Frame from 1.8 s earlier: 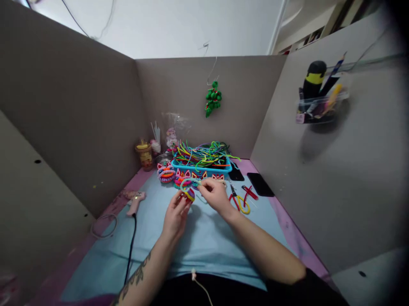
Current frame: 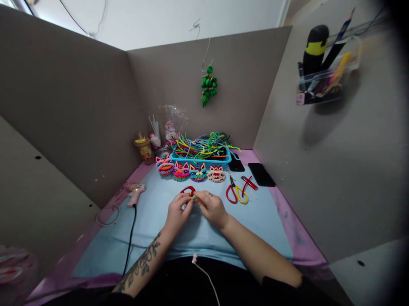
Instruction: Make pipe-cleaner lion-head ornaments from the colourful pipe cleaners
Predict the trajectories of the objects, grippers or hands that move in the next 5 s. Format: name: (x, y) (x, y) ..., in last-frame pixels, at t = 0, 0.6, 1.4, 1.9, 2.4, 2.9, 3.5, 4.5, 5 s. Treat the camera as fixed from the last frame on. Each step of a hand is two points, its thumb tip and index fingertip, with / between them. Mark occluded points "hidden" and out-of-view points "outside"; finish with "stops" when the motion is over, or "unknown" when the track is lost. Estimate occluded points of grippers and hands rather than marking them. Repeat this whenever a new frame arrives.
red, purple and yellow unfinished lion head: (189, 192) (190, 191) (199, 180) (201, 180) (201, 181) (200, 181) (198, 180) (198, 182) (198, 183)
mint green pipe cleaner: (196, 199) (195, 200) (206, 205) (206, 204) (205, 203) (205, 205) (204, 208) stops
left hand: (193, 202)/(195, 201) (192, 200)/(191, 194) (192, 184)/(189, 182) (200, 187)/(193, 183) (203, 190)/(195, 179) (202, 188)/(197, 183) (197, 186)/(195, 184) (203, 189)/(196, 184) (201, 187)/(195, 182)
right hand: (199, 201)/(192, 194) (199, 199)/(196, 200) (208, 182)/(208, 185) (207, 184)/(206, 187) stops

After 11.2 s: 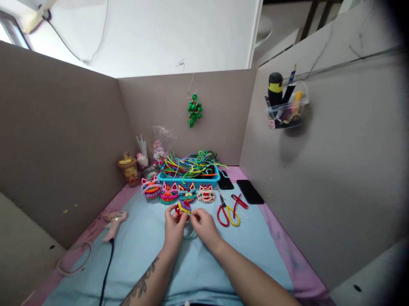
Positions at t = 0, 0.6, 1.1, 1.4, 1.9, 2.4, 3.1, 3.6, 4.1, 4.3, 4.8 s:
red, purple and yellow unfinished lion head: (183, 209) (183, 209) (183, 208) (185, 207) (186, 210) (187, 207) (193, 213) (188, 214) (180, 208) (181, 209) (183, 210)
mint green pipe cleaner: (190, 237) (190, 238) (192, 236) (194, 231) (194, 230) (194, 231) (199, 234) (195, 234) (195, 211) (195, 210) (200, 199)
left hand: (186, 213)/(177, 206) (187, 213)/(177, 206) (185, 212)/(176, 206) (186, 212)/(180, 206) (187, 213)/(184, 207) (186, 213)/(181, 204) (191, 217)/(188, 202) (191, 216)/(188, 203) (180, 207)/(177, 198) (179, 207)/(177, 199) (184, 209)/(181, 202)
right hand: (194, 216)/(192, 220) (193, 217)/(191, 220) (192, 214)/(193, 217) (194, 212)/(194, 214) (194, 211)/(193, 212) (195, 210)/(193, 212) (199, 210)/(200, 214) (196, 214)/(193, 211) (193, 220)/(194, 222) (195, 218)/(194, 219) (211, 202)/(205, 199)

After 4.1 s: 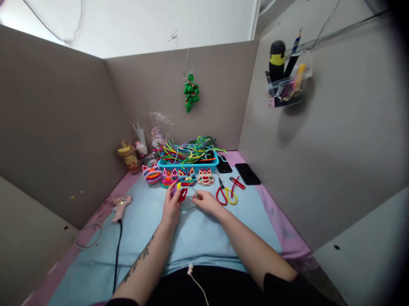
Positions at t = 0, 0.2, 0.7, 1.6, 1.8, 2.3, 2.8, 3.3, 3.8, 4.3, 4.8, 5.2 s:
red, purple and yellow unfinished lion head: (180, 190) (181, 191) (183, 192) (181, 192) (181, 192) (188, 194) (187, 194) (188, 195) (183, 195) (180, 194) stops
mint green pipe cleaner: (194, 193) (195, 192) (199, 181) (201, 182) (202, 181) (199, 199) (194, 204) (199, 195) (194, 200) (190, 194) (192, 198) (189, 195)
left hand: (180, 189)/(177, 182) (179, 189)/(177, 182) (184, 191)/(181, 185) (181, 191)/(177, 184) (182, 190)/(178, 184) (188, 193)/(186, 186) (188, 193)/(185, 186) (187, 193)/(186, 186) (182, 191)/(181, 186) (182, 191)/(179, 189) (180, 191)/(176, 188) (176, 190)/(174, 188)
right hand: (193, 201)/(194, 202) (194, 199)/(194, 200) (209, 183)/(204, 181) (214, 182)/(209, 177) (219, 178)/(213, 174) (204, 187)/(196, 186) (202, 191)/(192, 189) (195, 192)/(192, 190) (188, 206)/(190, 185) (186, 202)/(182, 198) (193, 204)/(189, 205) (196, 194)/(195, 190)

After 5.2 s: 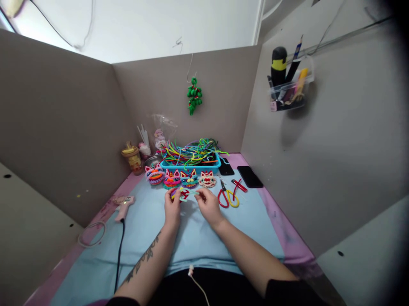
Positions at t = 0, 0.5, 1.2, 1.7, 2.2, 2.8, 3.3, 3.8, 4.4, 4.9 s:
red, purple and yellow unfinished lion head: (180, 194) (183, 194) (181, 195) (183, 194) (190, 201) (189, 198) (189, 198) (195, 189) (192, 193) (190, 194)
mint green pipe cleaner: (190, 196) (190, 198) (184, 218) (202, 204) (206, 204) (211, 204) (211, 198) (217, 200) (205, 197) (201, 193)
left hand: (178, 191)/(176, 189) (180, 192)/(179, 189) (183, 193)/(175, 189) (185, 194)/(178, 188) (183, 192)/(184, 189) (197, 204)/(192, 191) (193, 202)/(189, 191) (189, 196)/(180, 189) (189, 195)/(184, 191) (189, 195)/(184, 190)
right hand: (197, 196)/(197, 192) (196, 196)/(197, 189) (192, 227)/(189, 226) (195, 193)/(194, 190) (196, 194)/(196, 195) (198, 194)/(198, 196) (197, 196)/(199, 198) (200, 189)/(201, 192) (194, 195)/(195, 197) (195, 195)/(195, 196)

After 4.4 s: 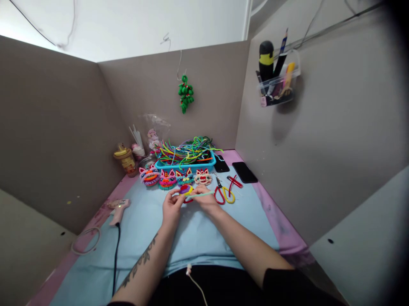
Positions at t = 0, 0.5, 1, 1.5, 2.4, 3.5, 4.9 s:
mint green pipe cleaner: (201, 196) (197, 191) (197, 190) (192, 193) (194, 188) (196, 180) (195, 190)
right hand: (190, 194)/(191, 196) (191, 194)/(191, 196) (193, 194)/(191, 195) (192, 195)/(190, 195) (190, 195)/(190, 195) (201, 182)/(199, 180) (190, 192)/(190, 193)

